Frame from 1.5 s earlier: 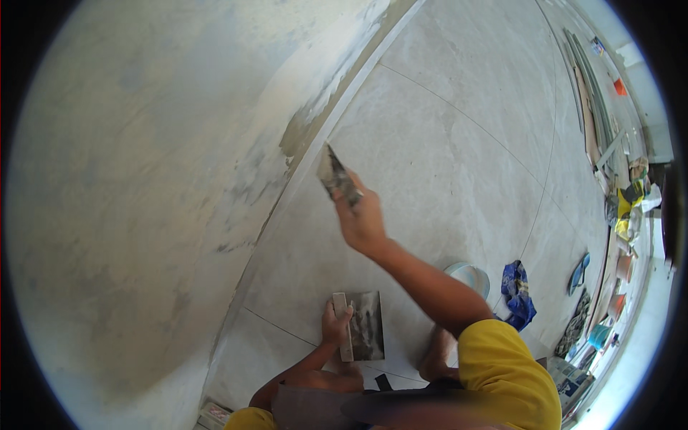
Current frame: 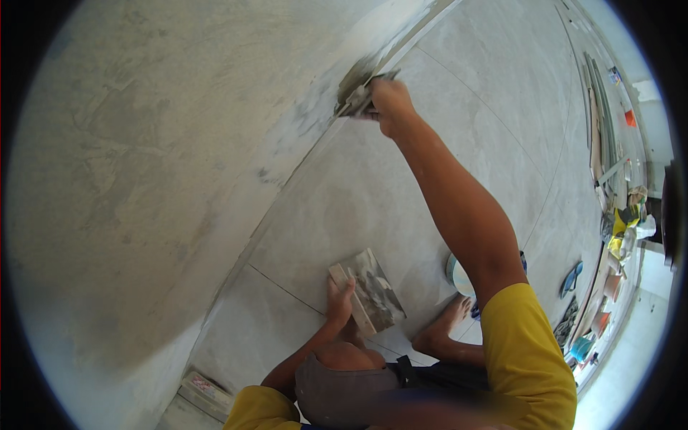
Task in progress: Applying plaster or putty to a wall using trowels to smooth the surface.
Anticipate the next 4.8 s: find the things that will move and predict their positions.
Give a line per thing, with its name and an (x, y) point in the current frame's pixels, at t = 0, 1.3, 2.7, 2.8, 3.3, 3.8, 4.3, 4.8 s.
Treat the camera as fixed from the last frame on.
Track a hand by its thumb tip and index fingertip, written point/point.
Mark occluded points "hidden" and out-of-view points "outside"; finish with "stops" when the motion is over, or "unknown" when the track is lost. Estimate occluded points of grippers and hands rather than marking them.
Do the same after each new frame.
small metal putty scraper: (363, 97) (362, 120) (385, 95) (380, 88) (407, 74) (408, 30) (378, 90) (408, 57)
wide scraper with wooden grip: (368, 291) (375, 302) stops
left hand: (349, 279)/(342, 273) (371, 300)/(352, 275) stops
right hand: (369, 82)/(363, 85) (370, 110)/(365, 112) (394, 82)/(389, 83) (387, 73)/(382, 74) (419, 58)/(414, 60) (427, 18)/(420, 19) (388, 79)/(382, 81) (418, 44)/(412, 45)

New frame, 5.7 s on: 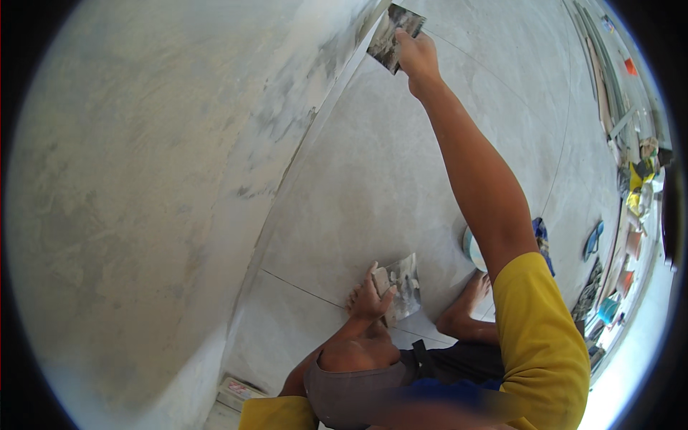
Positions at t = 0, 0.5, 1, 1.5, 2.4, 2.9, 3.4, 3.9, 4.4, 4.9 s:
small metal putty scraper: (393, 37) (319, 124) (366, 67) (395, 71) (426, 196) (385, 157) (327, 136) (332, 120) (343, 107) (327, 103)
wide scraper with wooden grip: (398, 288) (394, 294) (396, 291) (393, 289) (348, 238) (348, 271) (387, 305) (393, 316) (385, 288) (380, 306)
left hand: (392, 290)/(371, 265) (389, 290)/(367, 266) (389, 291)/(367, 266) (389, 286)/(369, 265) (324, 216)/(328, 207) (327, 258)/(323, 251) (375, 274)/(364, 261) (382, 279)/(375, 269) (377, 270)/(366, 256) (373, 275)/(367, 263)
right hand: (397, 28)/(391, 32) (331, 127)/(328, 118) (372, 58)/(361, 62) (407, 65)/(395, 68) (437, 212)/(417, 204) (389, 164)/(381, 157) (325, 144)/(321, 137) (318, 134)/(319, 128) (346, 108)/(337, 112) (322, 119)/(328, 115)

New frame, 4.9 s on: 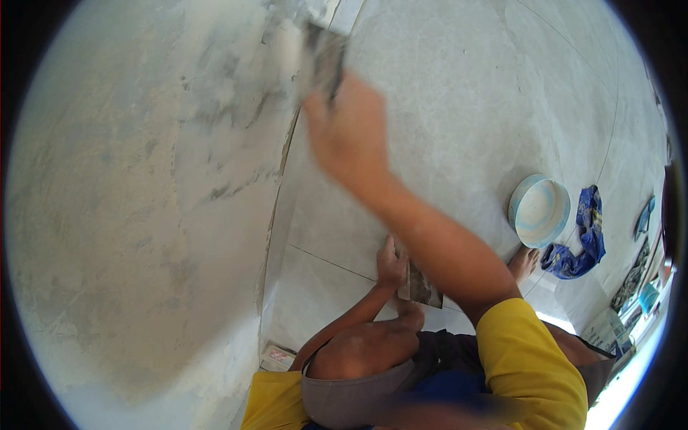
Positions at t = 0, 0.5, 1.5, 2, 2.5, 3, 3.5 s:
small metal putty scraper: (323, 62) (321, 64) (352, 24) (369, 14) (348, 14) (365, 17) outside
wide scraper with wooden grip: (420, 282) (430, 279) (432, 262) stops
right hand: (318, 84)/(328, 77) (340, 91)/(328, 56) (354, 16)/(350, 27) outside/(373, 9) outside/(358, 3) (373, 2)/(370, 12) outside

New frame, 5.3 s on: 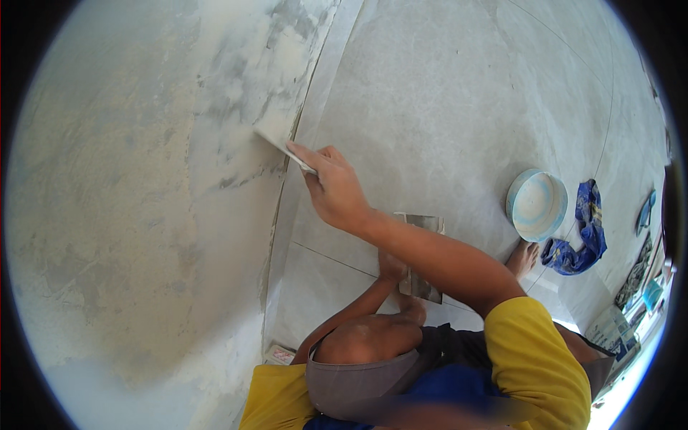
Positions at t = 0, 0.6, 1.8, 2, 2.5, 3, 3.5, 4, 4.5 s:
small metal putty scraper: (284, 150) (272, 168) (508, 117) (493, 68) hidden hidden hidden hidden outside
wide scraper with wooden grip: (419, 256) (414, 241) (362, 140) (413, 126) (311, 107) (81, 390) (69, 373) (64, 373) (64, 370)
left hand: (409, 259)/(408, 246) (409, 244)/(401, 229) (342, 191)/(297, 162) (413, 175)/(356, 136) (292, 133)/(262, 114) unknown
right hand: (306, 171)/(294, 147) (279, 196)/(278, 174) (530, 130)/(512, 109) (518, 67)/(475, 51) unknown

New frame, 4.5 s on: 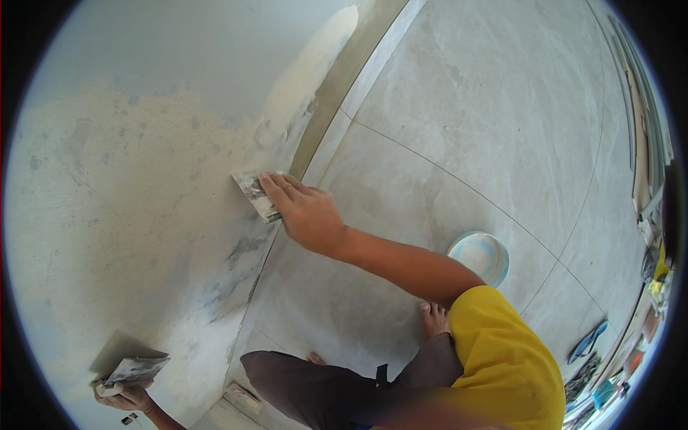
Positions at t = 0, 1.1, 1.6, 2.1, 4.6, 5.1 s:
small metal putty scraper: (260, 195) (373, 11) (397, 17) (287, 157) (333, 115) (362, 117)
left hand: (114, 386)/(98, 376) (117, 385)/(108, 388) (114, 381)/(106, 385) (117, 385)/(101, 375) (116, 388)/(101, 378) (116, 382)/(99, 372)
right hand: (290, 191)/(273, 163) (369, 26)/(371, 16) (399, 33)/(399, 18) (311, 160)/(296, 126) (334, 134)/(333, 102) (359, 117)/(356, 120)

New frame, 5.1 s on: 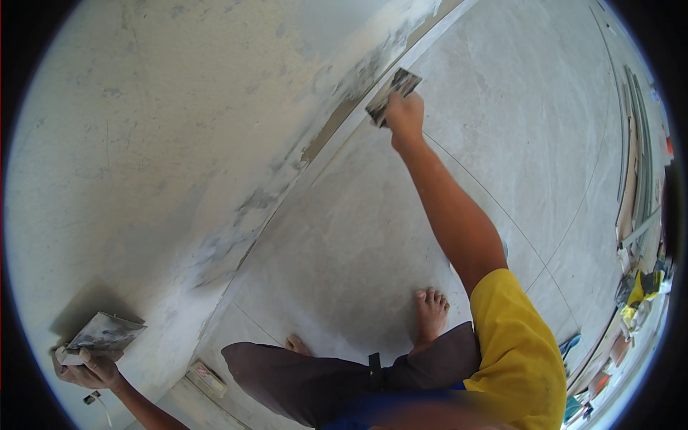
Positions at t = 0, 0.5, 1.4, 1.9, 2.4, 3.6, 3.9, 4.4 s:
small metal putty scraper: (392, 96) (336, 250) (363, 170) (350, 122) (396, 89) (362, 90) (413, 62) (319, 155)
wide scraper with wooden grip: (100, 338) (167, 317) (215, 308) (213, 326) (215, 323) (216, 323) (219, 321) (215, 325)
left hand: (78, 351)/(60, 337) (146, 337)/(134, 327) (180, 320)/(167, 298) (178, 337)/(164, 308) (177, 335)/(158, 307) (172, 331)/(161, 303) (173, 331)/(162, 302) (177, 336)/(163, 306)
right hand: (390, 94)/(386, 98) (342, 260)/(331, 239) (367, 187)/(359, 176) (353, 110)/(346, 108) (395, 100)/(393, 98) (362, 70)/(356, 69) (408, 68)/(406, 66) (317, 172)/(322, 149)

